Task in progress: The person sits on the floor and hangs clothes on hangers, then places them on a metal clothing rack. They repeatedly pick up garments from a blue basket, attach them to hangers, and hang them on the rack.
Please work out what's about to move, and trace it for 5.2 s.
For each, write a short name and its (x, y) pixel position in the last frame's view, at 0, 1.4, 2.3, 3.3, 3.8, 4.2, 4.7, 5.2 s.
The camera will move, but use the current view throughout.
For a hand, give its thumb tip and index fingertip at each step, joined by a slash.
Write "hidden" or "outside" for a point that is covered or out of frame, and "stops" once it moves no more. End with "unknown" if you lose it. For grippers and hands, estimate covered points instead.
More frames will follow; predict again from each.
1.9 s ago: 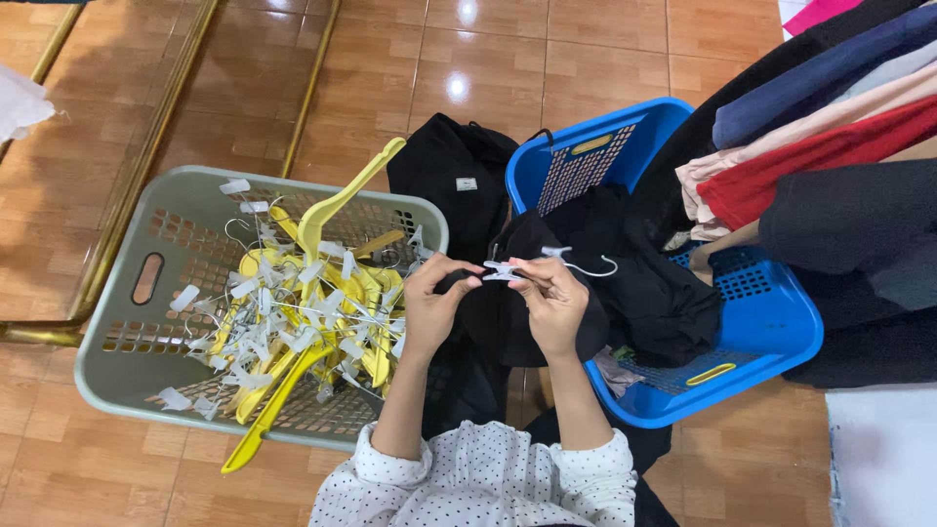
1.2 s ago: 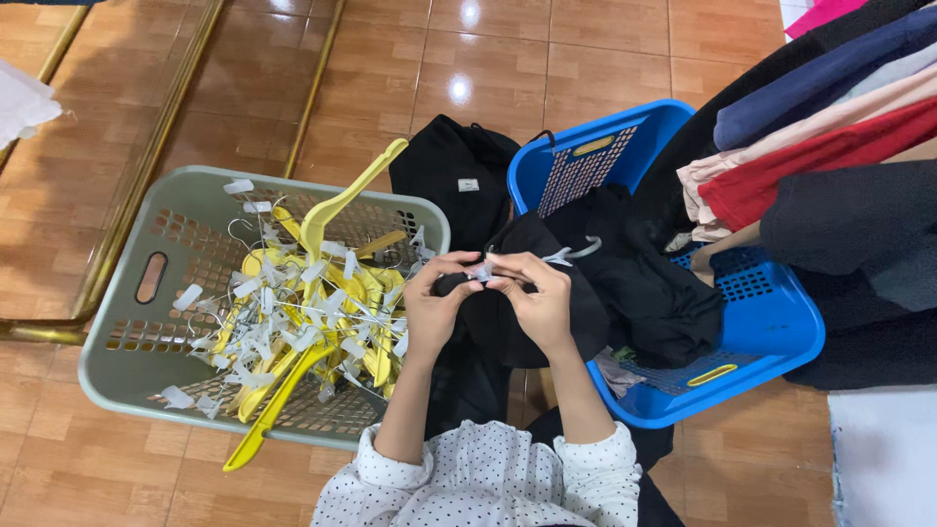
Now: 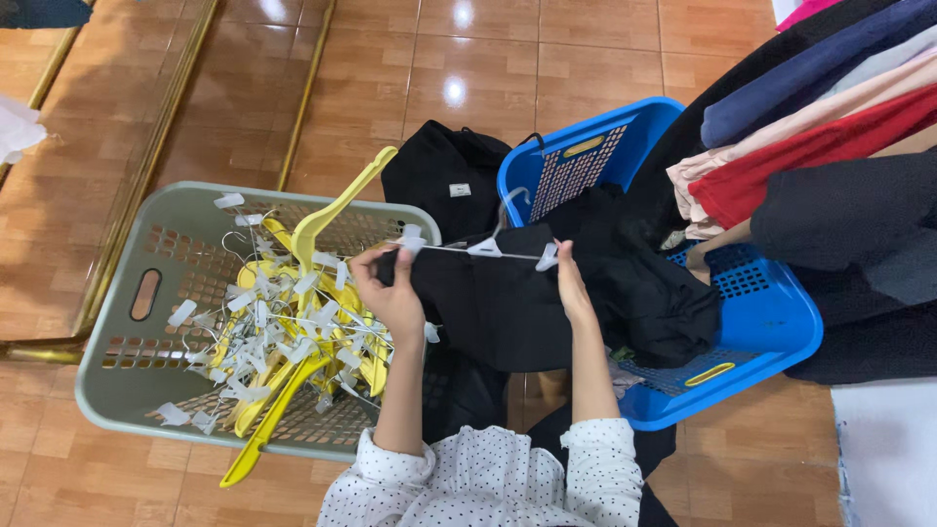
white clip hanger: (485, 250) (461, 275) (449, 282) (443, 292) (456, 294) (532, 248) (557, 248) (580, 250)
black shorts: (490, 307) (509, 312) (515, 315) (509, 314) (514, 314) (547, 297) (551, 299) (579, 300)
left hand: (406, 249)/(387, 252) (539, 281)/(539, 238) (513, 264)/(517, 254) (511, 265)/(516, 258) (531, 275)/(527, 255) (440, 243)/(421, 217) (486, 266)/(477, 238) (502, 274)/(499, 249)
right hand: (567, 243)/(560, 238) (544, 282)/(549, 267) (535, 274)/(568, 262) (529, 277)/(568, 279) (531, 274)/(571, 246) (626, 258)/(662, 239) (624, 249)/(684, 243) (508, 268)/(512, 245)

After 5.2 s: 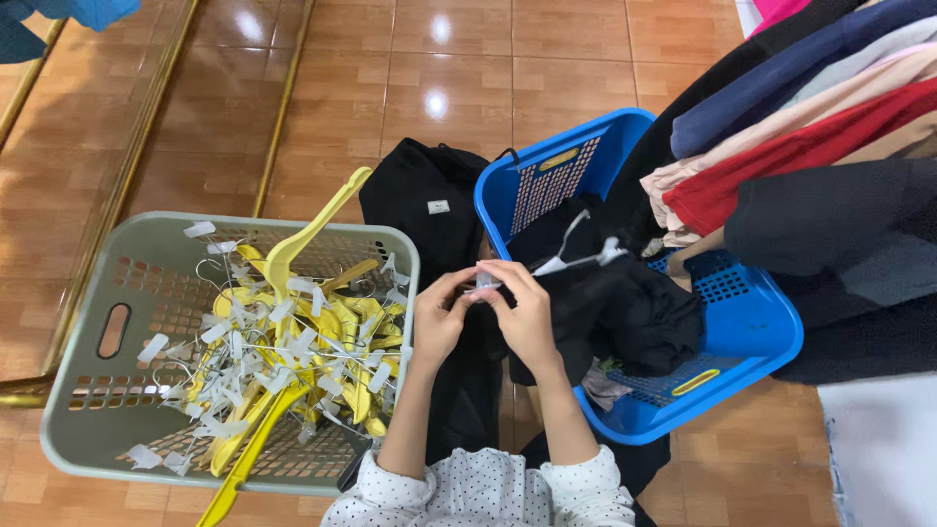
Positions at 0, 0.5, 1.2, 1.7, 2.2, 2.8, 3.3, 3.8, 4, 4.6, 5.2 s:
white clip hanger: (552, 265) (554, 282) (539, 274) (555, 289) (547, 291) (543, 292) (626, 306) outside outside hidden hidden
black shorts: (553, 315) (519, 321) (523, 324) (530, 334) (538, 334) (524, 335) (577, 350) (832, 422) outside outside outside
left hand: (478, 292)/(473, 267) (470, 285)/(437, 273) (468, 284)/(467, 278) (479, 285)/(478, 280) (462, 286)/(465, 282) (452, 276)/(457, 279) (520, 260)/(526, 260) (692, 384)/(720, 316) (802, 420)/(811, 388) outside outside
right hand: (481, 287)/(484, 264) (487, 288)/(502, 279) (549, 257)/(597, 231) (580, 257)/(600, 222) (576, 269)/(547, 256) (561, 261)/(562, 217) (658, 322)/(657, 311) outside outside outside unknown

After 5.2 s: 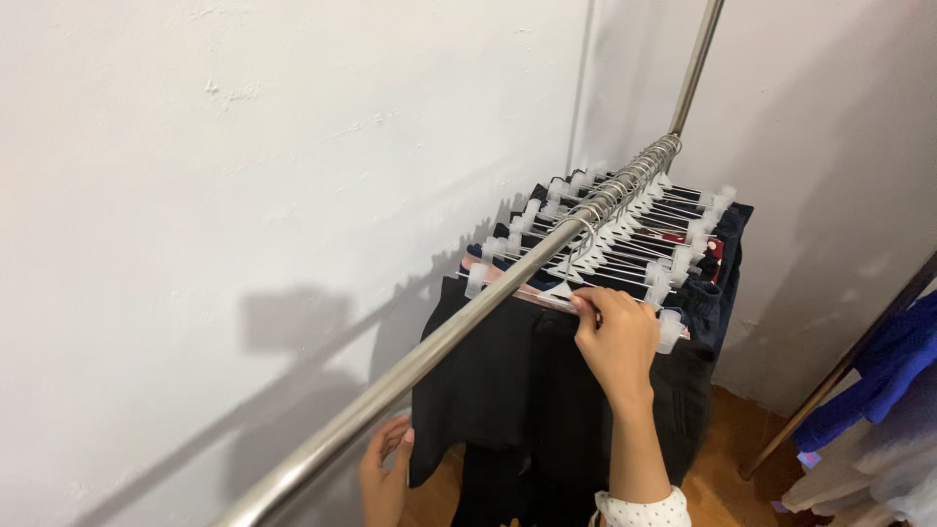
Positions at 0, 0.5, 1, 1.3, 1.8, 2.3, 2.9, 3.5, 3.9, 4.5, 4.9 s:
white clip hanger: (562, 294) (565, 253) (592, 260) (592, 260) (592, 260) (592, 260) (592, 260) hidden hidden hidden hidden
black shorts: (534, 388) (552, 359) (576, 378) (576, 378) (576, 378) (576, 378) (576, 378) (576, 378) hidden hidden hidden
left hand: (409, 431)/(407, 419) (434, 392)/(430, 382) (557, 302)/(547, 262) (587, 306)/(586, 261) (586, 314)/(586, 267) (580, 357)/(565, 297) (476, 455)/(470, 395) outside outside unknown
right hand: (575, 297)/(577, 298) (586, 270)/(586, 268) (582, 268)/(619, 236) (586, 268)/(620, 234) (582, 272)/(609, 241) (583, 287)/(610, 257) (492, 403)/(500, 376) outside unknown

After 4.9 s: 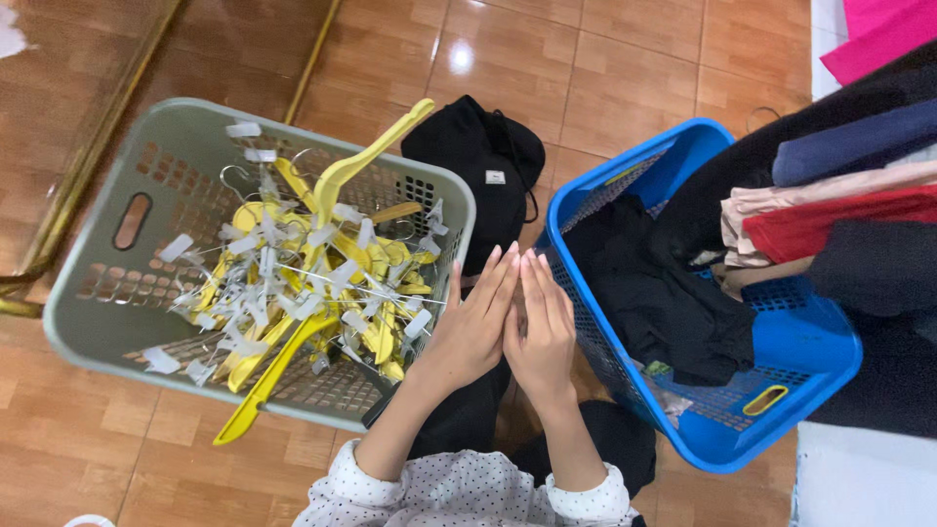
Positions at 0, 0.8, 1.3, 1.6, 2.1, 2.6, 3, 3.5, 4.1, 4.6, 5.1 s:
blue plastic laundry basket: (697, 296) (697, 296) (674, 270) (666, 271) (640, 279) stops
black zippered shorts: (682, 322) (682, 322) (682, 322) (682, 322) (682, 322) (607, 317) (592, 315) (579, 287) (574, 252) (612, 305) (598, 312)
left hand: (509, 316)/(516, 260) (608, 293)/(616, 263) (606, 315)/(607, 313) (595, 316)/(585, 319) (571, 297)/(544, 303) (604, 300)/(599, 281) (626, 319)/(623, 308) (625, 254)/(626, 256) (638, 170)/(647, 157) (645, 329)/(642, 264) (611, 276)/(618, 234)
right hand: (516, 302)/(525, 261) (639, 294)/(640, 283) (623, 326)/(620, 330) (609, 332)/(607, 339) (563, 339)/(562, 338) (586, 338)/(589, 328) (643, 335)/(653, 325) (648, 343)/(710, 314) (657, 309)/(650, 300) (725, 326)/(710, 299) (751, 331)/(734, 317)

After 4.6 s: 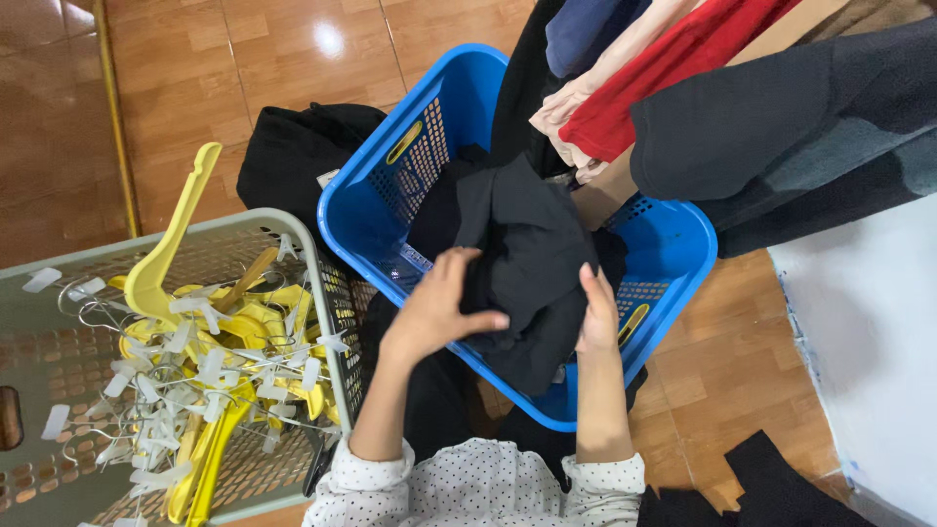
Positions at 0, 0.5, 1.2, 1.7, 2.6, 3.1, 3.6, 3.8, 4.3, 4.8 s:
black zippered shorts: (527, 266) (517, 287) (491, 287) (510, 291) (508, 281) (511, 255) (511, 268) (517, 269) (491, 237) (492, 201)
left hand: (496, 319)/(472, 253) (441, 284)/(434, 237) (408, 273)/(383, 244) (370, 243)/(380, 237) (507, 276)/(509, 264) (503, 287)/(510, 280) (550, 353)/(528, 246) (523, 307)/(531, 242) (447, 224)/(473, 209) (403, 219)/(372, 141)
right hand: (587, 271)/(570, 246) (617, 262)/(604, 249) (550, 286)/(567, 270) (638, 258)/(631, 267) (554, 293)/(539, 280) (526, 302)/(557, 241) (522, 287)/(545, 234) (541, 280)/(556, 230) (488, 298)/(536, 222) (566, 255)/(587, 222)

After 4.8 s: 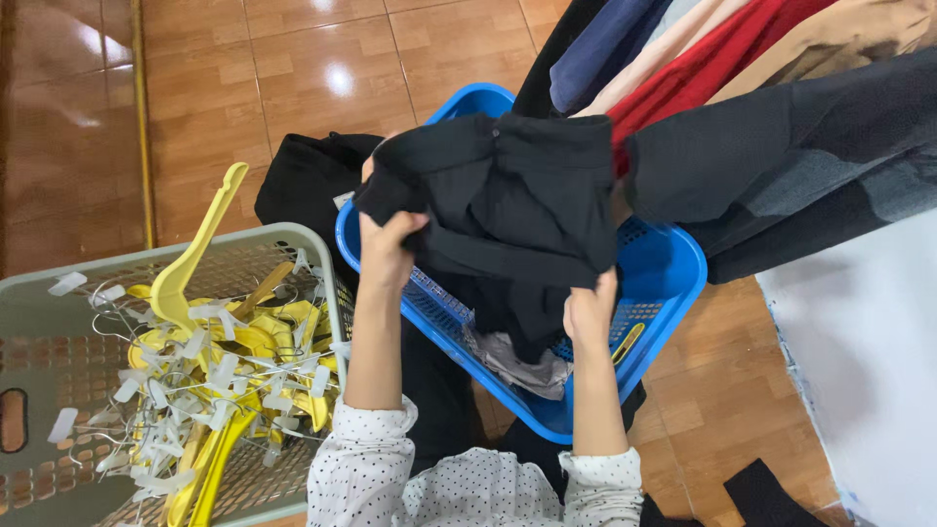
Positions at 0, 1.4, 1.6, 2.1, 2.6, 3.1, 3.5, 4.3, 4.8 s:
black zippered shorts: (501, 205) (547, 223) (540, 249) (531, 289) (510, 297) (479, 299) (471, 316) (464, 323) (464, 323)
white clip hanger: hidden hidden hidden hidden hidden hidden hidden (247, 378) (274, 370)
left hand: (418, 224)/(392, 154) (402, 196)/(392, 166) (377, 199)/(392, 187) (434, 264)/(401, 244) (401, 282)/(402, 268) (352, 265)/(344, 280) (346, 278)/(343, 294) (311, 345)/(329, 325) (250, 371)/(254, 358)
right hand: (566, 265)/(586, 235) (653, 264)/(669, 227) (672, 267)/(692, 228) (648, 300)/(650, 261) (618, 310)/(623, 290) (566, 342)/(586, 345) (547, 395)/(543, 381) (361, 386)/(347, 354) (274, 380)/(271, 361)

